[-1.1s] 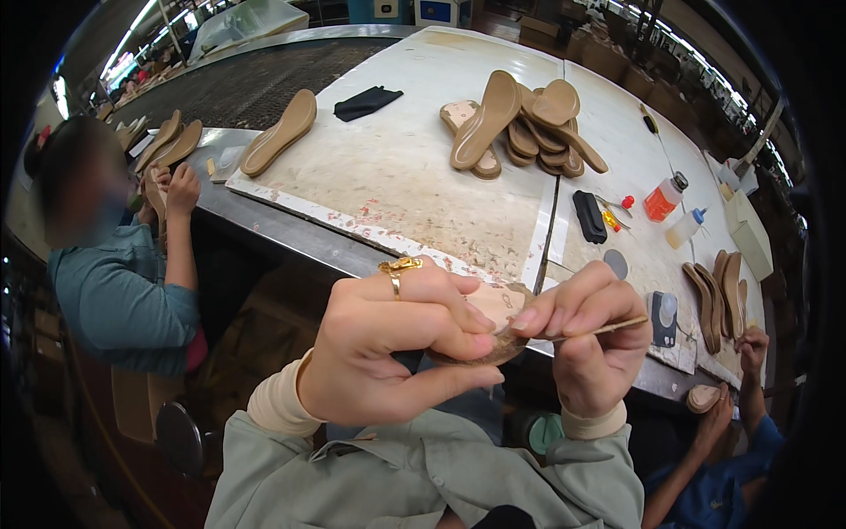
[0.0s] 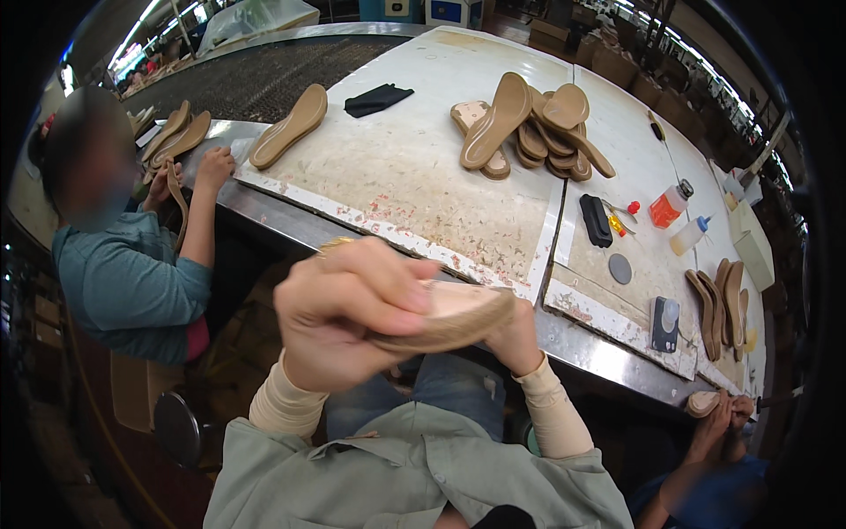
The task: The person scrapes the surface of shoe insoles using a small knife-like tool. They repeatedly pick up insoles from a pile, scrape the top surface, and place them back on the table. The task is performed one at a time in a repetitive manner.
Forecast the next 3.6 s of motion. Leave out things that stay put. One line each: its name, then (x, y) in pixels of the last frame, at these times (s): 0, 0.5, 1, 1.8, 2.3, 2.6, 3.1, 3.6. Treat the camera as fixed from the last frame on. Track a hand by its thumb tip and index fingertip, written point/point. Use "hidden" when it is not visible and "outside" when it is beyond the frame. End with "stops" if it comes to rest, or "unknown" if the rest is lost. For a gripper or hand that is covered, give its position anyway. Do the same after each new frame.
tan shoe insole with pale pink top: (452, 317) (479, 290) (506, 320) (513, 330) (518, 313) (499, 312) (518, 306) (525, 331)
small knife-like scraping tool: hidden (587, 288) (564, 296) (664, 337) (691, 346) (680, 339) (679, 333) (678, 327)
left hand: (435, 339)/(406, 324) (399, 268)/(400, 248) (481, 311)/(508, 288) (511, 396)/(524, 345) (496, 366)/(475, 300) (464, 353)/(438, 287) (509, 364)/(479, 305) (534, 398)/(544, 343)
right hand: (465, 319)/(469, 298) (549, 324)/(555, 299) (522, 340)/(528, 310) (643, 325)/(669, 286) (689, 338)/(686, 336) (678, 329)/(674, 332) (672, 327)/(671, 331) (680, 331)/(678, 329)

